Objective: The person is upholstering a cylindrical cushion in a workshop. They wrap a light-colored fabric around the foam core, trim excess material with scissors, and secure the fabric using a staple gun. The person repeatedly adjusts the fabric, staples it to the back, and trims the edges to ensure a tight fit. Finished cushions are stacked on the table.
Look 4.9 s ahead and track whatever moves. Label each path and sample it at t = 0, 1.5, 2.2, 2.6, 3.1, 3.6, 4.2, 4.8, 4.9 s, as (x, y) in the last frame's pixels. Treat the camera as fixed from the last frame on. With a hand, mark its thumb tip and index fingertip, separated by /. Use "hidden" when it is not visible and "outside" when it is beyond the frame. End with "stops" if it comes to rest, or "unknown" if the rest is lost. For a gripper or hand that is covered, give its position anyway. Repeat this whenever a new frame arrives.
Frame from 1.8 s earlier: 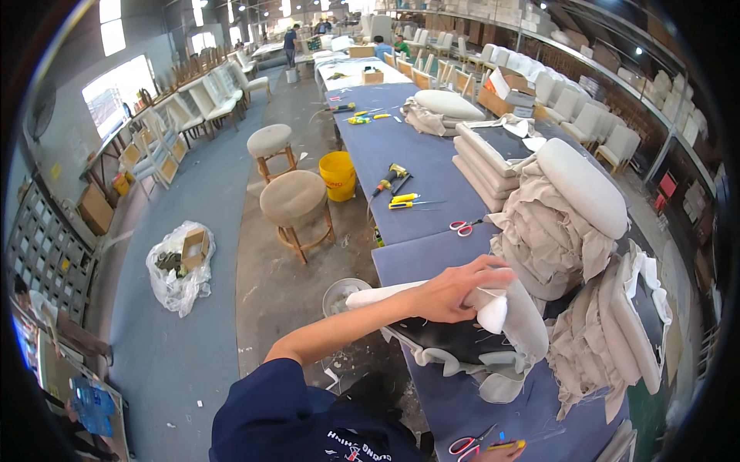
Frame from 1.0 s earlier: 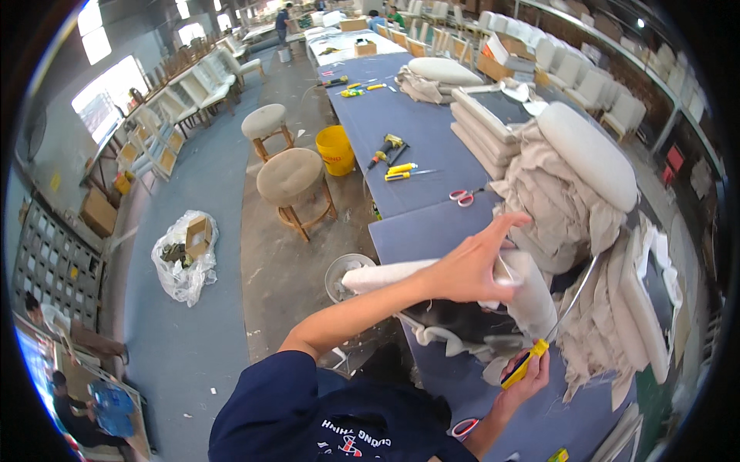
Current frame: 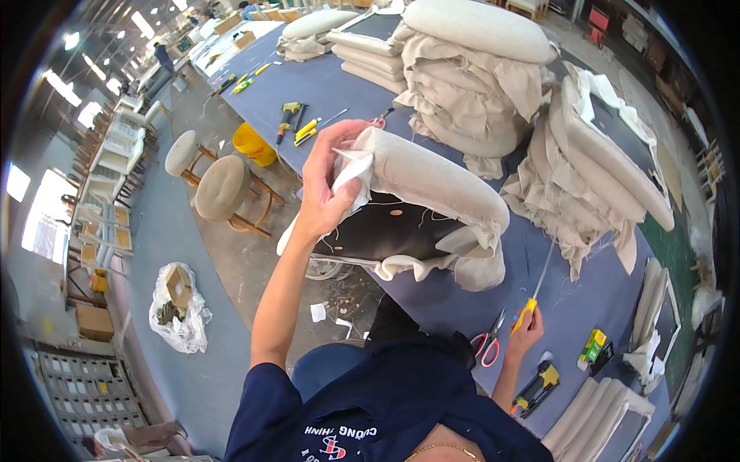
beige fabric-covered cushion with black backing: (405, 214) (409, 208) (423, 218) (426, 215) (421, 211) (383, 234) (395, 262) (413, 250) (428, 245)
long yellow-handled screwdriver: (534, 298) (547, 327) stops
red-and-white-handled scissors: (490, 340) (472, 261) (397, 240) (387, 237) (389, 237) (428, 247) (529, 325) stops
left hand: (368, 181)/(359, 119) (402, 164)/(393, 162) (361, 181)/(348, 187) (369, 184)/(357, 189) (377, 189)/(369, 190) (391, 190)/(386, 193) (432, 217)/(424, 216) (278, 233)/(257, 219) (342, 257)/(326, 209)
right hand: (528, 311)/(527, 303) (466, 263)/(451, 271) (388, 255)/(393, 257) (377, 250)/(381, 253) (377, 244)/(381, 256) (417, 253)/(416, 268) (550, 295)/(559, 289) (532, 234)/(539, 212) (540, 236)/(536, 211)

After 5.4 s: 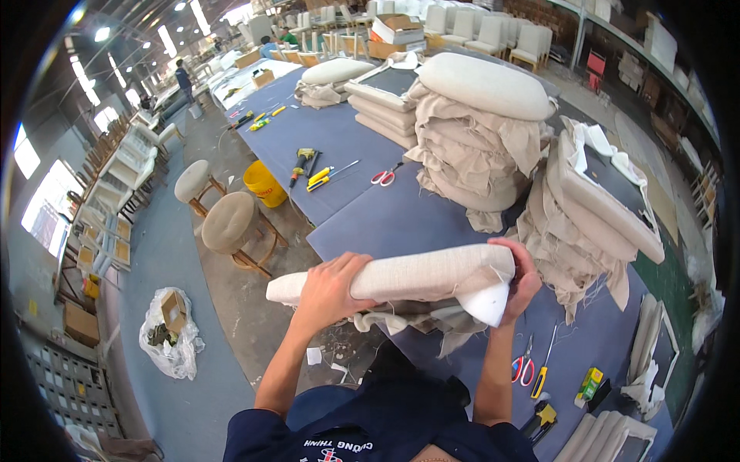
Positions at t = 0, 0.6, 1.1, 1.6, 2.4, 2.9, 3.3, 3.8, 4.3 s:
beige fabric-covered cushion with black backing: (407, 286) (423, 287) (429, 276) (466, 234) (448, 213) (429, 278) (416, 290) (416, 280) (435, 237)
left hand: (374, 303)/(370, 261) (511, 262)/(517, 262) (519, 275)/(521, 274) (515, 223)/(516, 227) (513, 205)/(516, 205) (528, 243)/(528, 239) (517, 242)/(515, 238) (519, 227)/(519, 225) (484, 230)/(500, 206)
right hand: (529, 271)/(498, 251) (496, 298)/(503, 281) (514, 275)/(520, 286) (499, 236)/(498, 258) (513, 213)/(508, 234) (523, 255)/(509, 271) (524, 255)/(514, 267) (520, 235)/(503, 257) (481, 236)/(471, 256)

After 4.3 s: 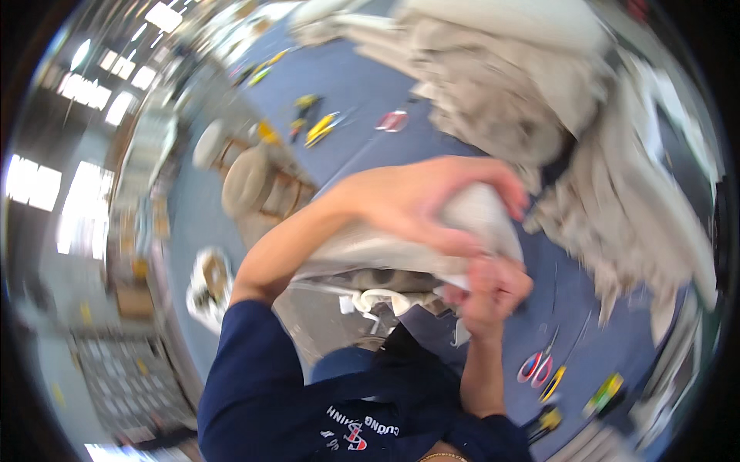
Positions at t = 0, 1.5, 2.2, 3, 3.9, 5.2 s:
beige fabric-covered cushion with black backing: (393, 260) (508, 293) (442, 305) (439, 303) (449, 343) (443, 265)
yellow-and-black pneumatic staple gun: (546, 422) (546, 422) (551, 423) (585, 348) (530, 343) (447, 386)
left hand: (472, 260)/(517, 207) (467, 304)/(501, 264) (568, 269)/(586, 239) (575, 269)/(613, 248) (494, 292)/(526, 272) (507, 149)/(508, 163)
right hand: (472, 259)/(460, 279) (468, 310)/(461, 315) (536, 421)/(556, 427) (555, 345)/(564, 337) (510, 358)/(532, 347) (436, 387)/(448, 387)

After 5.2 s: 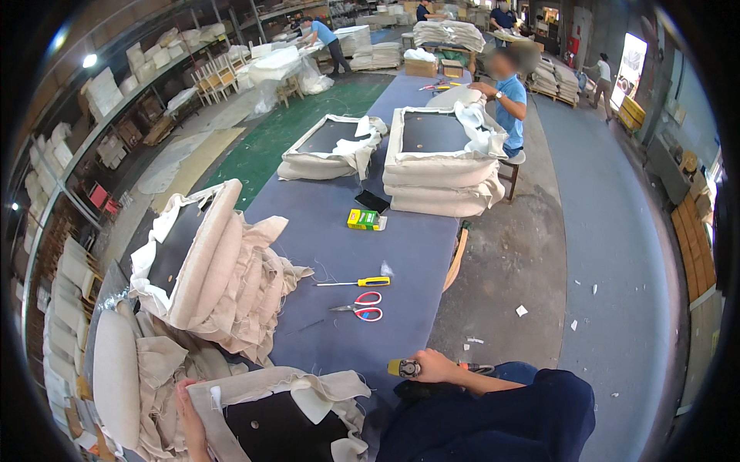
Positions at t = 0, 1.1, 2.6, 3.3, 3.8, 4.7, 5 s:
beige fabric-covered cushion with black backing: (277, 422) (282, 418) (293, 411) (286, 453) (292, 460) outside (283, 457)
yellow-and-black pneumatic staple gun: (407, 367) (293, 358) (364, 342) (364, 375) stops
left hand: (182, 388)/(195, 385) (205, 346)/(226, 345) (252, 388)/(225, 352) (260, 392)/(214, 365) (262, 383)/(217, 356) (251, 392)/(203, 366) (210, 370)/(209, 358)
right hand: (409, 377)/(407, 366) (300, 374)/(292, 351) (370, 355)/(366, 342) outside outside (372, 327)/(371, 321) (391, 357)/(374, 335)

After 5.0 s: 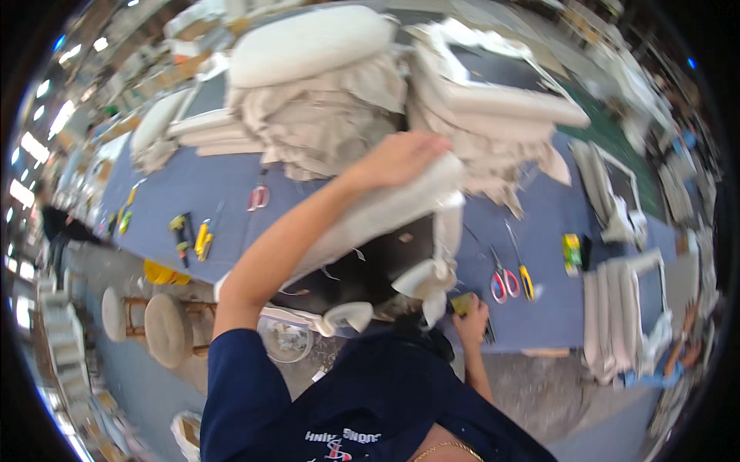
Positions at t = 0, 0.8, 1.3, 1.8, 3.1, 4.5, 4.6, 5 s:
beige fabric-covered cushion with black backing: (353, 254) (375, 243) (381, 251) (380, 257) (380, 252) (363, 278) (371, 291) (377, 296)
yellow-and-black pneumatic staple gun: (467, 307) (499, 222) (527, 208) (524, 234) (514, 232) (464, 290) (474, 286) (474, 296)
left hand: (442, 151)/(439, 144) (454, 156)/(443, 146) (459, 180)/(475, 154) (457, 190)/(483, 160) (446, 177)/(442, 150) (416, 204)/(407, 183) (414, 224)/(404, 181) (397, 245)/(429, 192)
right hand: (456, 317)/(477, 295) (462, 245)/(467, 231) (481, 228)/(485, 215) (480, 238)/(483, 227) (460, 234)/(469, 225) (438, 273)/(444, 265) (438, 271)/(443, 261) (422, 292)/(433, 274)

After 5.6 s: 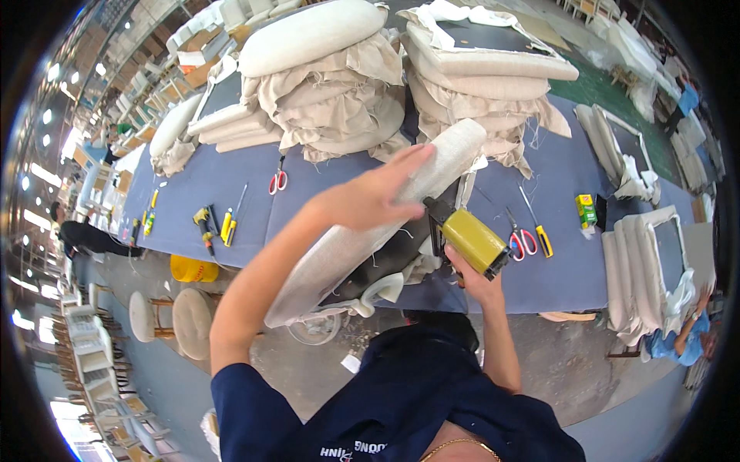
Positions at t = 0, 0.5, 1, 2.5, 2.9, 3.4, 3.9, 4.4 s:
beige fabric-covered cushion with black backing: (376, 237) (376, 236) (363, 229) (381, 235) (372, 243) (377, 232) (367, 250) (363, 252)
yellow-and-black pneumatic staple gun: (469, 240) (452, 245) (414, 212) (432, 237) (412, 224) (418, 256) (427, 263) (397, 286)
left hand: (416, 201)/(429, 145) (395, 160)/(396, 158) (355, 199)/(353, 155) (360, 192)/(356, 187) (354, 226)/(349, 180) (362, 251)/(367, 187) (332, 229)/(349, 240) (341, 287)/(324, 242)
right hand: (444, 249)/(452, 237) (428, 252)/(435, 240) (395, 228)/(400, 213) (429, 267)/(436, 225) (398, 243)/(400, 234) (412, 276)/(416, 256) (410, 282)/(410, 265) (389, 311)/(387, 291)

